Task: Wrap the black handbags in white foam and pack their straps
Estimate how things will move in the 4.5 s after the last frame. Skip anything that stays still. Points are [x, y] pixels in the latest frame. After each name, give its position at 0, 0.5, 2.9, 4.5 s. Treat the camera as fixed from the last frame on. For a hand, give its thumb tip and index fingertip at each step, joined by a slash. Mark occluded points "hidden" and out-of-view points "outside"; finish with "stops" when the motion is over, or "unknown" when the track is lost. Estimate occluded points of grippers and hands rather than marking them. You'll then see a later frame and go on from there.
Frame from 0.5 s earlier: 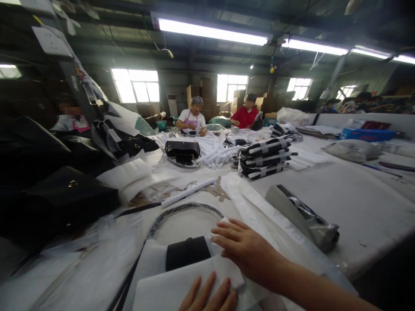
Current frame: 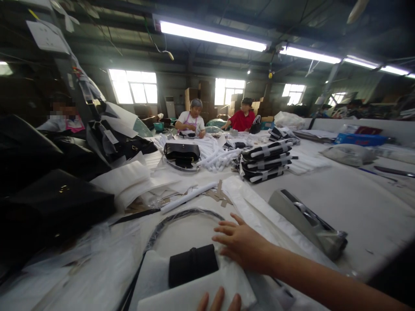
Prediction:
black handbag wrapped in white foam: [191, 282] [196, 302] [194, 306] [195, 308]
white wrapping strip: [230, 263] [247, 298] [250, 307] [250, 310]
right hand: [223, 248]/[217, 243] outside outside unknown

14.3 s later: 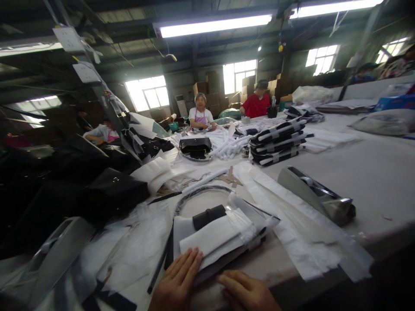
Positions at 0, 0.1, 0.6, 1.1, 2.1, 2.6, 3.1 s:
black handbag wrapped in white foam: [214, 236] [213, 236] [214, 234] [215, 225] hidden hidden [208, 205]
white wrapping strip: [243, 225] [243, 225] [244, 224] [245, 212] hidden hidden [228, 182]
white wrapping strip: hidden hidden hidden hidden [279, 228] [276, 223] [247, 222]
left hand: [184, 276]/[201, 256] [191, 276]/[202, 256] [193, 270]/[202, 255] [196, 259]/[202, 239] unknown
right hand: [228, 292]/[216, 284] [223, 287]/[209, 279] [218, 299]/[214, 290] unknown

